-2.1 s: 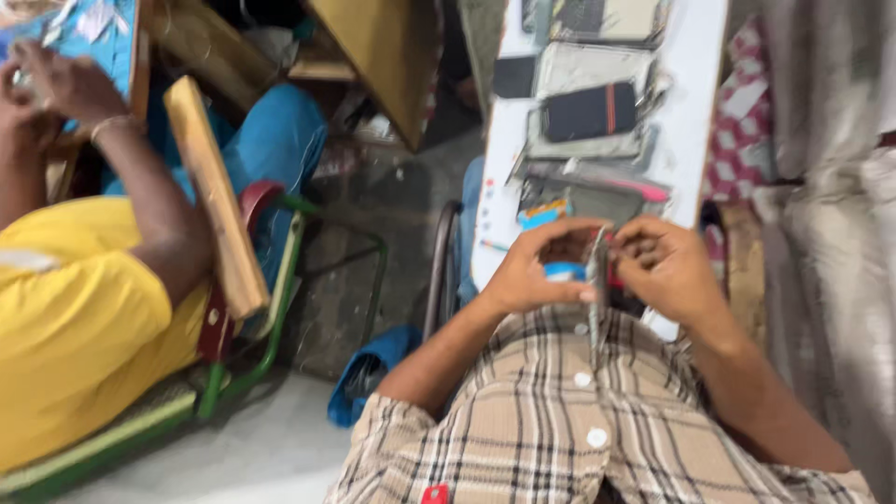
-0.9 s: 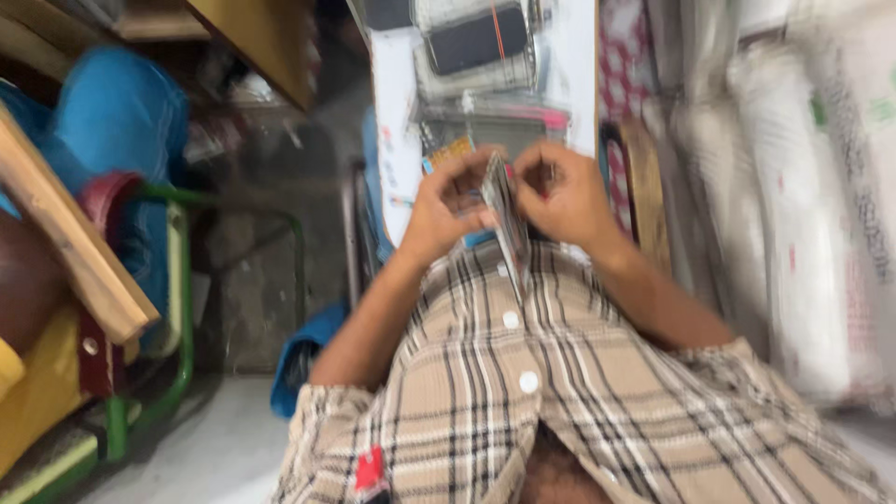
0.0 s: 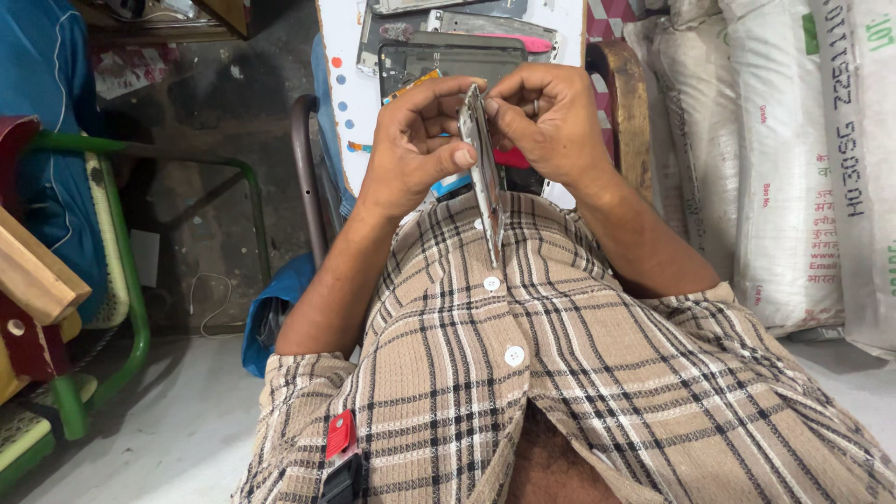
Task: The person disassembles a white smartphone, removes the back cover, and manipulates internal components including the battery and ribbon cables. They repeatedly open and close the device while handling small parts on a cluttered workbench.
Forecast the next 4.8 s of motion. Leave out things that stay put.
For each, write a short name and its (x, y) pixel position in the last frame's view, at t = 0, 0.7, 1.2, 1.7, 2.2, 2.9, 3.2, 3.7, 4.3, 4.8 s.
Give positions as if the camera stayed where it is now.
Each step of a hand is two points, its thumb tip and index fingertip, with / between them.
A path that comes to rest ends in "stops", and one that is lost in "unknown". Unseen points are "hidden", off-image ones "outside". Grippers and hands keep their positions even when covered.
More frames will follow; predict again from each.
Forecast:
white smartphone frame with ribbon cable: (483, 168) (484, 151) (494, 163) (489, 138) (495, 178) (496, 184) (501, 174) (493, 186) (492, 177) (488, 177)
left hand: (478, 154)/(477, 84) (477, 152)/(475, 75) (491, 160)/(488, 82) (497, 149)/(497, 72) (494, 168)/(487, 90) (490, 170)/(485, 88) (500, 169)/(500, 92) (485, 179)/(480, 102) (489, 160)/(477, 88) (483, 172)/(470, 91)
right hand: (490, 103)/(489, 108) (499, 91)/(496, 92) (506, 99)/(508, 103) (498, 106)/(502, 107) (503, 102)/(511, 111) (501, 116)/(507, 103) (505, 132)/(513, 123) (492, 133)/(496, 119) (487, 154)/(499, 108) (487, 142)/(492, 114)

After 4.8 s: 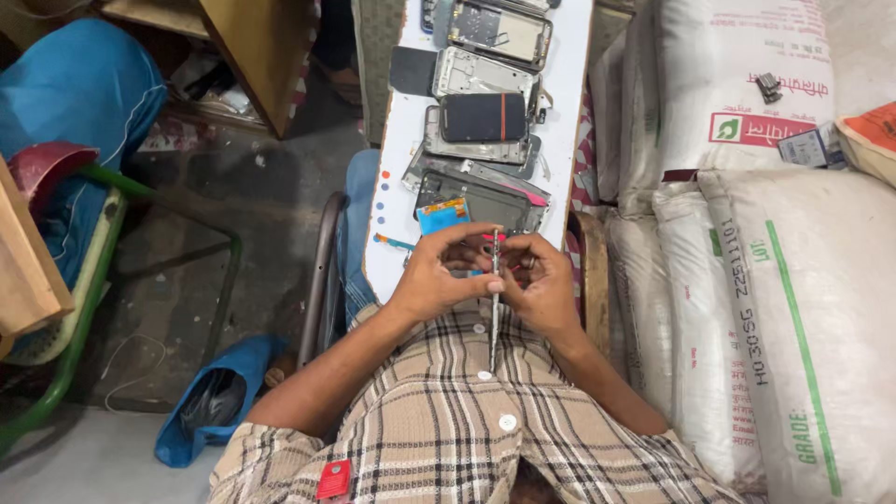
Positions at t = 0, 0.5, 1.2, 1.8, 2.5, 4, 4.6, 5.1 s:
white smartphone frame with ribbon cable: (496, 297) (492, 300) (489, 286) (480, 262) (491, 263) (503, 286) stops
left hand: (499, 291)/(497, 234) (497, 290)/(497, 234) (488, 280)/(489, 217) (467, 242)/(478, 202) (490, 245)/(493, 199) (504, 275)/(503, 218) (501, 278)/(502, 224) (507, 284)/(507, 226)
right hand: (497, 272)/(505, 253) (492, 279)/(501, 252) (497, 269)/(497, 241) (501, 253)/(499, 246) (501, 250)/(505, 246) (503, 272)/(513, 261) (502, 274)/(509, 262) (498, 277)/(510, 263)

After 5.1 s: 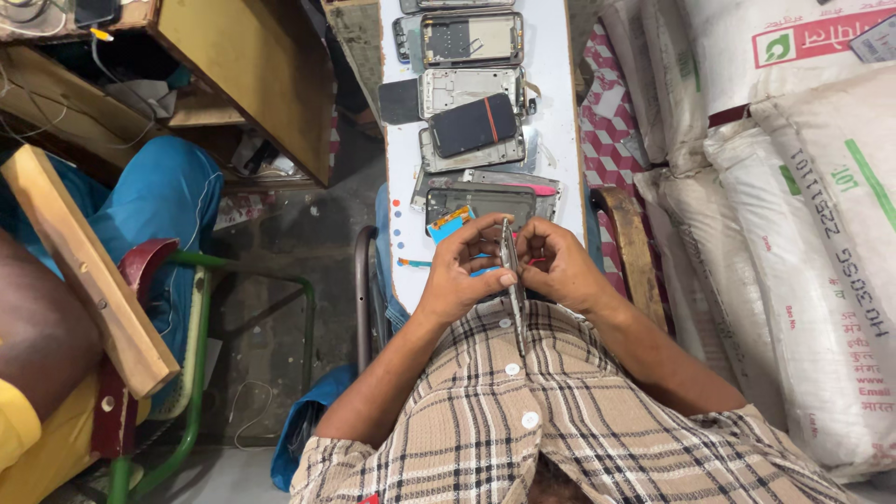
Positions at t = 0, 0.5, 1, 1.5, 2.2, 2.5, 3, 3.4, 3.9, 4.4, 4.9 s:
white smartphone frame with ribbon cable: (512, 283) (514, 283) (510, 279) (486, 262) (482, 259) (490, 260) (492, 261) (490, 255) (486, 261) (492, 268) (491, 282)
left hand: (513, 280)/(506, 220) (511, 279)/(506, 219) (503, 272)/(500, 211) (454, 249)/(471, 209) (446, 235)/(466, 205) (466, 246)/(468, 209) (476, 251)/(468, 206) (468, 247)/(465, 206) (453, 245)/(462, 211) (459, 246)/(468, 211) (459, 256)/(471, 219)
right hand: (513, 272)/(522, 255) (515, 277)/(523, 260) (518, 269)/(519, 255) (513, 247)/(507, 245) (513, 248)/(507, 247) (513, 252)/(511, 248) (508, 252)/(508, 248) (516, 253)/(511, 246) (524, 258)/(515, 252) (525, 241)/(515, 222) (618, 205)/(621, 181)

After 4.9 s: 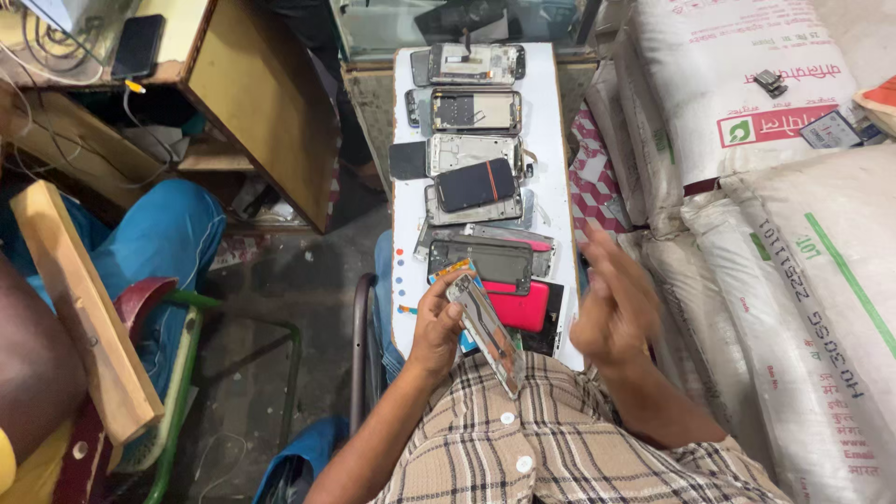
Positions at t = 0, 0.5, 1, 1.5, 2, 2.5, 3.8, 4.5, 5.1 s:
white smartphone frame with ribbon cable: (486, 330) (491, 334) (473, 323) (453, 303) (479, 314) (490, 326) (505, 333) stops
left hand: (456, 305)/(468, 271) (463, 306)/(474, 273) (443, 300)/(458, 268) (389, 279)/(433, 260) (441, 291)/(458, 262) (470, 313)/(479, 269) (506, 329)/(500, 275) (505, 335)/(500, 280) (500, 335)/(495, 278)
right hand: (601, 262)/(603, 241) (572, 253)/(570, 213) (721, 266)/(663, 197) (738, 254)/(647, 192) (559, 261)/(535, 250) (506, 292)/(501, 290) (505, 295)/(511, 293) (506, 316)/(509, 309) (507, 329)/(507, 320)

